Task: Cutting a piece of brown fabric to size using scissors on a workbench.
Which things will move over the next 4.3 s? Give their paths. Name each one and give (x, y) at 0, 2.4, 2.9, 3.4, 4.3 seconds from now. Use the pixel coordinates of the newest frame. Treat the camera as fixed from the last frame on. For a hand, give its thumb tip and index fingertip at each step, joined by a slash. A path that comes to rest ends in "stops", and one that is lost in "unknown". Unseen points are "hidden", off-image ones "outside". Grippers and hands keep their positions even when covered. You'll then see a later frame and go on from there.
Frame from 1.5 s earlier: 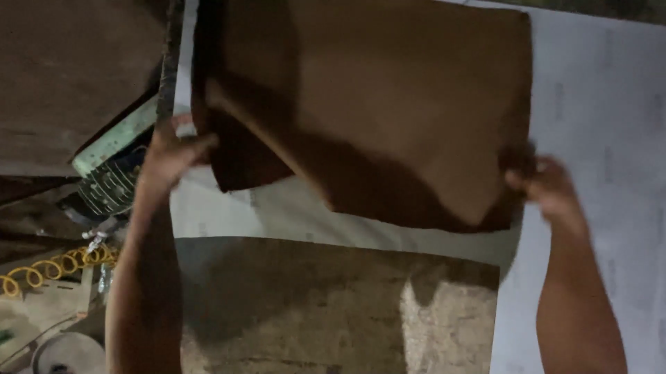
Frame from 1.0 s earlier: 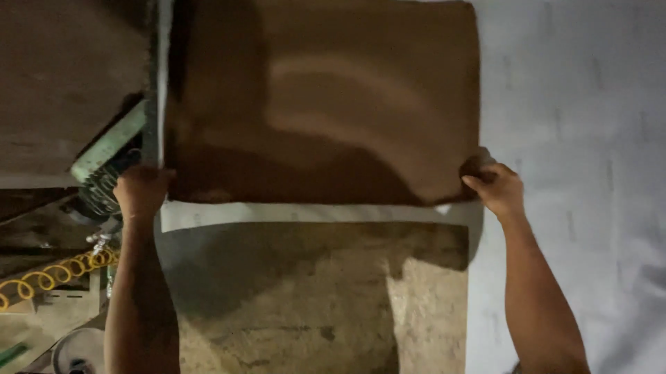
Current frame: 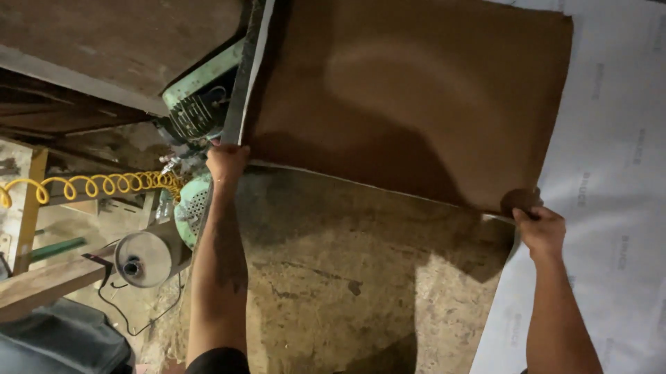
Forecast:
left hand: (243, 146)/(240, 147) (316, 37)/(302, 9) (329, 11)/outside (307, 80)/(276, 50) (378, 186)/(383, 157)
right hand: (519, 209)/(525, 213) (496, 44)/(517, 18) unknown

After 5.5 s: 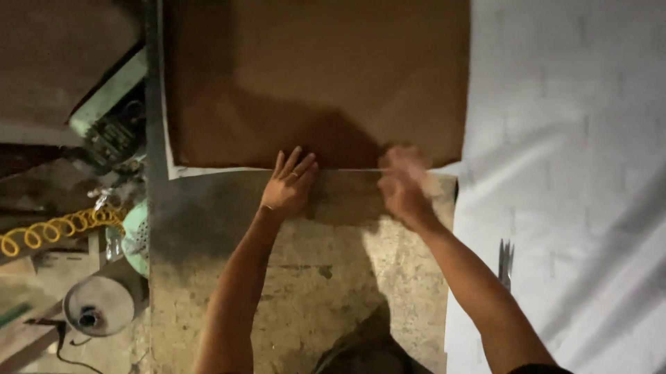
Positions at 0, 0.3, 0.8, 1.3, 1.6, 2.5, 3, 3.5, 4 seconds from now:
large metal scissors: (505, 275) (505, 275) (501, 286) (479, 263) (468, 238) (456, 222) (457, 218) (457, 217) (459, 200)
left hand: (309, 177)/(315, 164) (312, 178)/(317, 166) (450, 159)/(451, 131) (456, 162)/(472, 139) (452, 166)/(464, 143) stops
right hand: (386, 175)/(395, 154) (476, 226)/(486, 219) (490, 320)/(498, 319) (474, 289)/(479, 293) (454, 252)/(452, 254) (441, 239)/(441, 240) (443, 233)/(441, 234) (443, 229)/(443, 231) (444, 217)/(445, 223)

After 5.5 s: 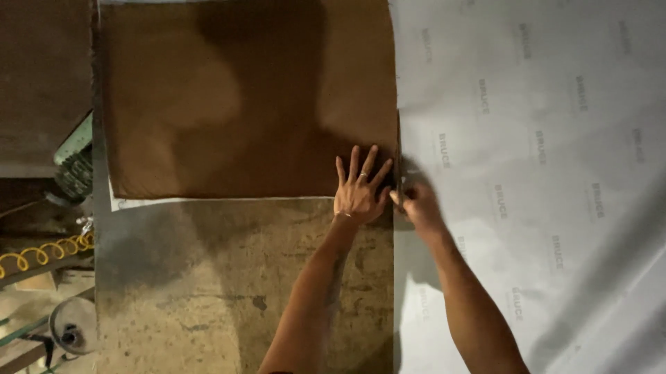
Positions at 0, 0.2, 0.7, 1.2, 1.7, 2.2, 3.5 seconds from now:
large metal scissors: (400, 171) (401, 158) (400, 129) (402, 107) (403, 80) (402, 63) (392, 29)
left hand: (388, 189)/(392, 161) (388, 189)/(393, 160) (389, 188)/(392, 160) (389, 188)/(392, 159) (391, 188)/(394, 160) (389, 189)/(393, 160) (377, 20)/outside
right hand: (381, 180)/(391, 188) (389, 176)/(395, 183) (393, 149)/(398, 156) (394, 128)/(399, 134) (404, 105)/(399, 106) (403, 90)/(401, 89) (408, 64)/(404, 62)

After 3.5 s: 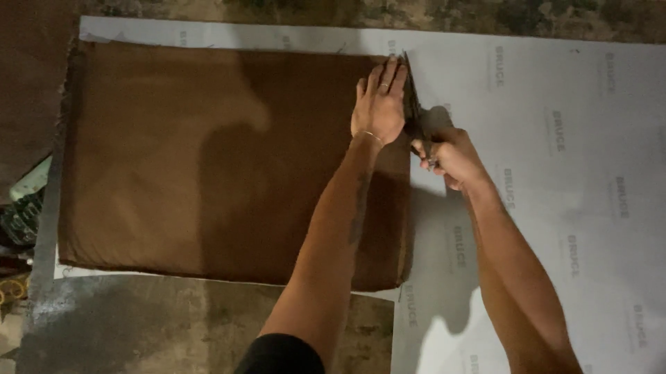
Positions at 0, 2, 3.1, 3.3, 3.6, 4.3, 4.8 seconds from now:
brown fabric piece: (239, 164) (239, 164) (225, 174) (226, 241) outside outside outside
large metal scissors: (418, 119) (541, 285) (543, 290) (543, 290) (543, 290) (545, 286) (523, 312)
left hand: (397, 94)/(402, 65) (155, 197)/(168, 199) (113, 245)/(99, 250) (109, 306)/(95, 316) outside outside outside
right hand: (433, 156)/(428, 154) (540, 333)/(538, 321) (385, 269)/(406, 268) (389, 338)/(397, 337) outside (533, 320)/(542, 321) (508, 331)/(529, 339)

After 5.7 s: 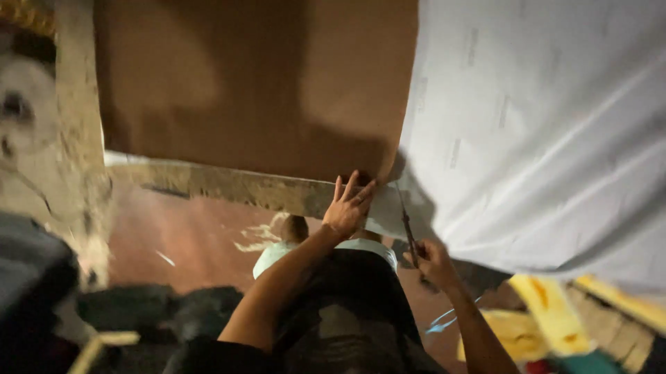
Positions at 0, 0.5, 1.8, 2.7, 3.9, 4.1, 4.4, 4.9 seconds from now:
large metal scissors: (408, 229) (437, 178) (414, 180) (406, 184) (409, 202) (385, 200) (320, 192) (233, 180)
left hand: (362, 213)/(375, 194) (374, 196)/(371, 197) (386, 187)/(387, 191) (385, 186)/(387, 191) (289, 258)/(289, 259) (264, 219)/(267, 217) (174, 181)/(188, 178) (164, 154)/(142, 165)
right hand: (404, 256)/(410, 253) (464, 187)/(459, 180) (435, 188)/(435, 179) (424, 191)/(424, 183) (439, 214)/(438, 207) (412, 217)/(415, 210) (344, 206)/(346, 198) (258, 196)/(262, 184)

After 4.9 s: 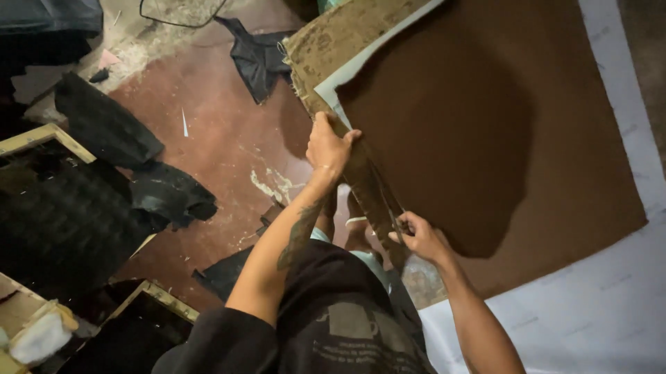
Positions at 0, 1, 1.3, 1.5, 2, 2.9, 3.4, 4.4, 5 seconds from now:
large metal scissors: (391, 213) (384, 200) (386, 186) (389, 191) (386, 183) (374, 167) (356, 140) (314, 153) (280, 134)
left hand: (360, 135)/(332, 122) (349, 114)/(339, 118) (346, 116)/(342, 119) (346, 115)/(343, 118) (346, 115)/(342, 114) (342, 117)/(337, 114) (341, 120)/(336, 115) (348, 85)/(335, 60) (345, 65)/(334, 49)
right hand: (388, 236)/(394, 225) (381, 215)/(385, 206) (385, 203)/(389, 197) (390, 208)/(394, 200) (387, 202)/(392, 196) (376, 187)/(382, 181) (358, 170)/(365, 166) (296, 179)/(304, 173) (241, 149)/(250, 150)

